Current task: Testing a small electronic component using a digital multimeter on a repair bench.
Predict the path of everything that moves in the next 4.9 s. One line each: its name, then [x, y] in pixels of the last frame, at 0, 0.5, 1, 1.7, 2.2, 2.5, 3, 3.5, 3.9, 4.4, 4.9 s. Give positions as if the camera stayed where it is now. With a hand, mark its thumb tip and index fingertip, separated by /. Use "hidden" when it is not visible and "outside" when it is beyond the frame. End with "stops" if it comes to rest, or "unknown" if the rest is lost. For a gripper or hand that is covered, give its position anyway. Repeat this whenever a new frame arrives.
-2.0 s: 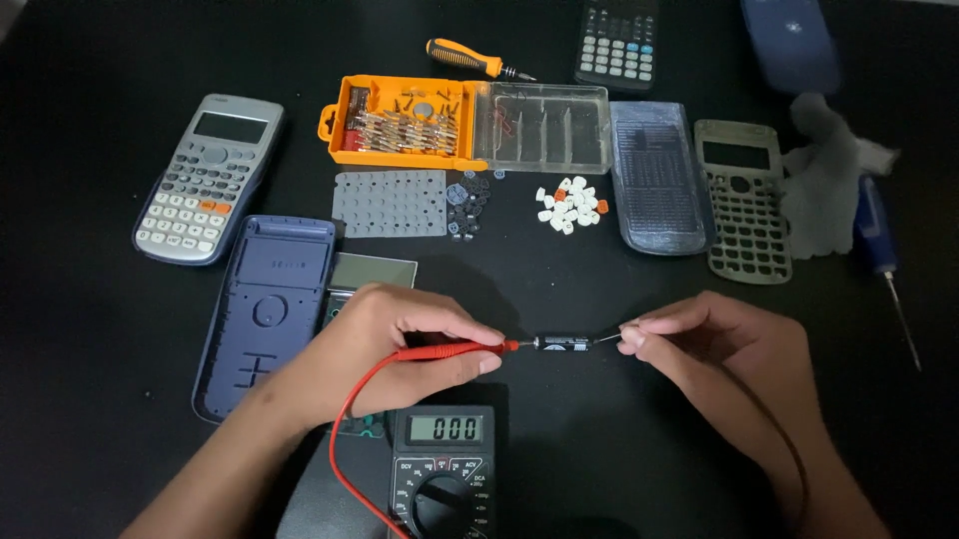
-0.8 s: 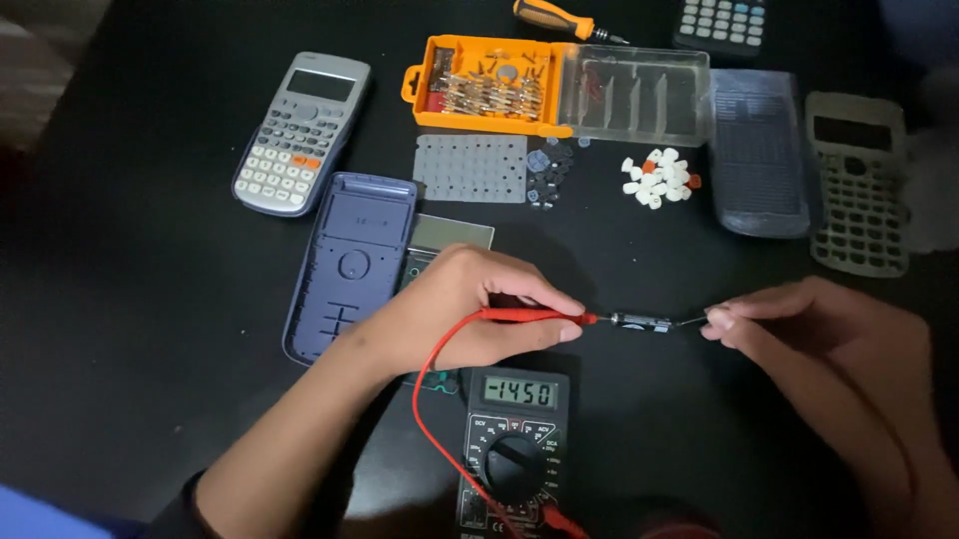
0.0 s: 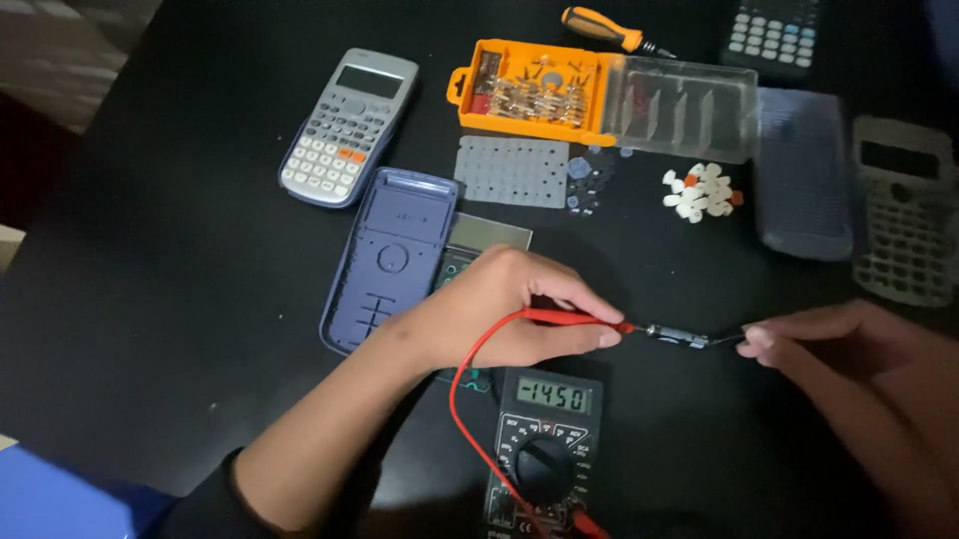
right hand: [757, 334]/[747, 333] [752, 337]/[772, 330] [746, 338]/[750, 333] [749, 338]/[755, 323] [749, 331]/[753, 324] [745, 331]/[751, 323] [749, 332]/[758, 327] [750, 333]/[759, 325] [745, 330]/[741, 330] stops

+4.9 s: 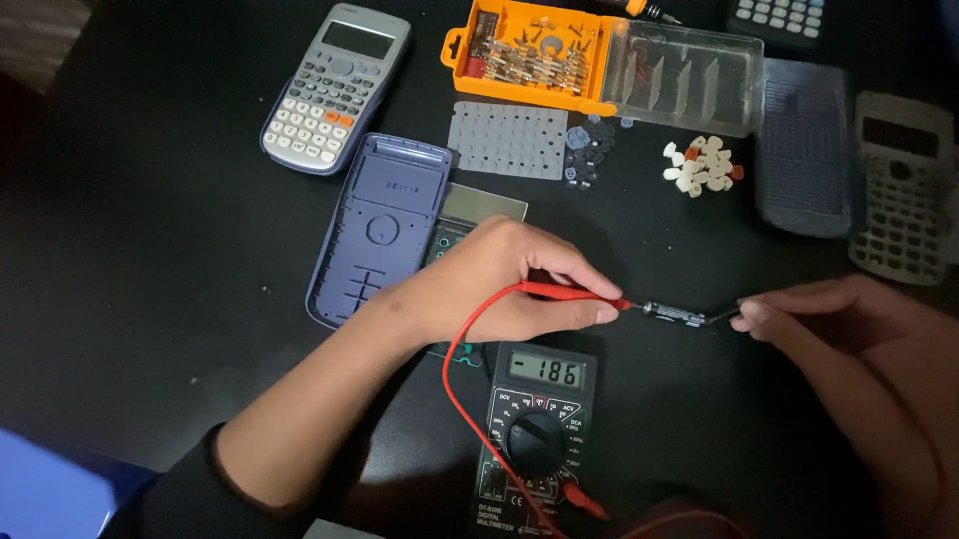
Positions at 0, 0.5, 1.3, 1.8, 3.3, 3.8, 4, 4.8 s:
right hand: [741, 307]/[739, 306] [743, 308]/[746, 302] [746, 314]/[755, 301] stops

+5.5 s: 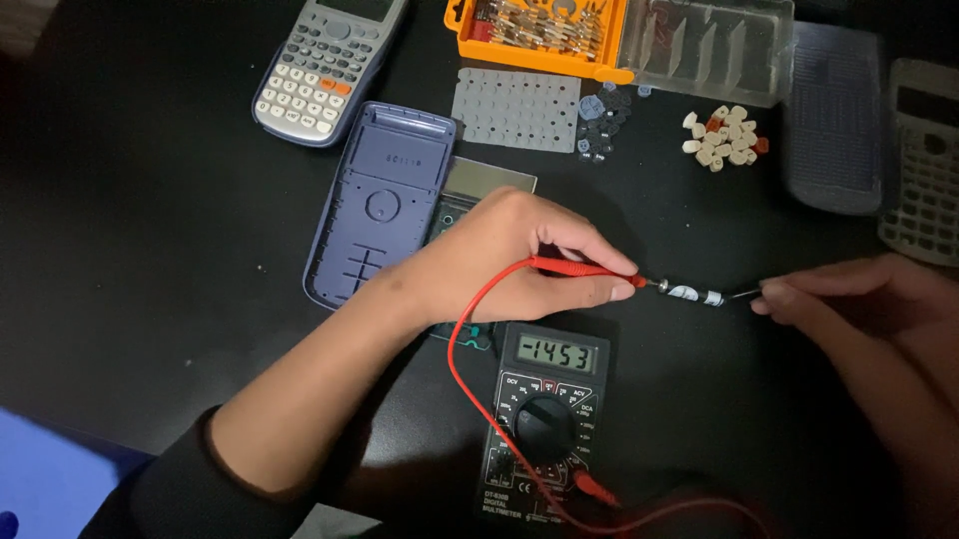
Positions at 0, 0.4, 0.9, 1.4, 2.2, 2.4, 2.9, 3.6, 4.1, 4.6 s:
red multimeter probe: [590, 269] [590, 269] [589, 269] [585, 263] [480, 494] [503, 485] [509, 459] [466, 404] [599, 241] [597, 259]
black multimeter probe: [784, 290] [784, 290] [783, 290] [795, 293] [738, 377] [721, 402] [673, 473] [808, 356] [897, 280] [852, 296]
left hand: [623, 295]/[635, 282] [623, 296]/[635, 282] [623, 295]/[636, 282] [619, 288]/[631, 276] [515, 442]/[565, 421] [505, 417]/[565, 433] [518, 415]/[547, 442] [552, 419]/[585, 286] [662, 252]/[639, 272] [643, 290]/[650, 274]
right hand: [763, 292]/[775, 280] [765, 291]/[777, 279] [765, 292]/[786, 283] [791, 288]/[798, 276] [937, 336]/[880, 321] [722, 441]/[676, 392] [603, 436]/[586, 412] [743, 401]/[719, 331] [846, 255]/[814, 247] [818, 296]/[785, 246]

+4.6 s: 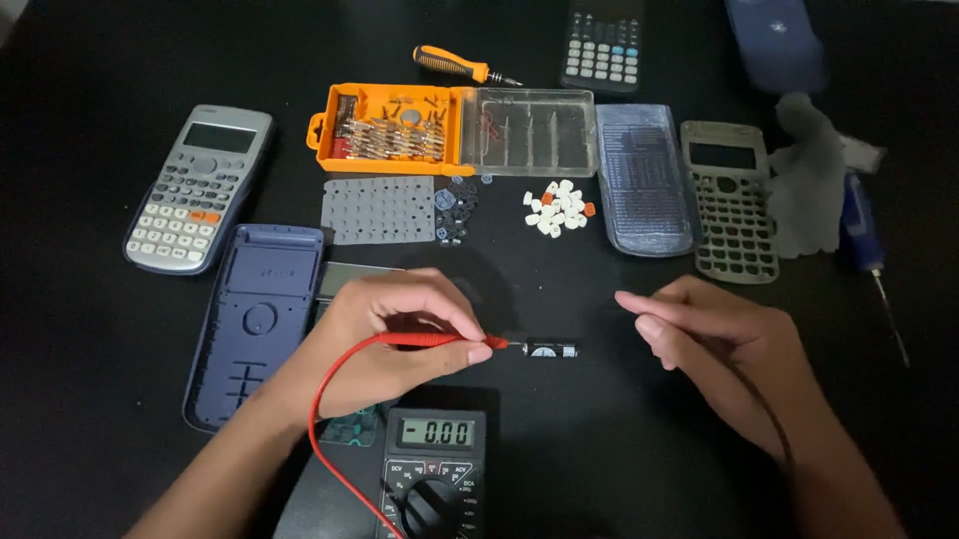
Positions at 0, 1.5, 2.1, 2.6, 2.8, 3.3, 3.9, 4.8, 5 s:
black multimeter probe: [674, 326] [654, 348] stops
right hand: [651, 331]/[618, 291] [628, 353]/[607, 342] [631, 351]/[612, 345] [637, 355]/[618, 343] stops

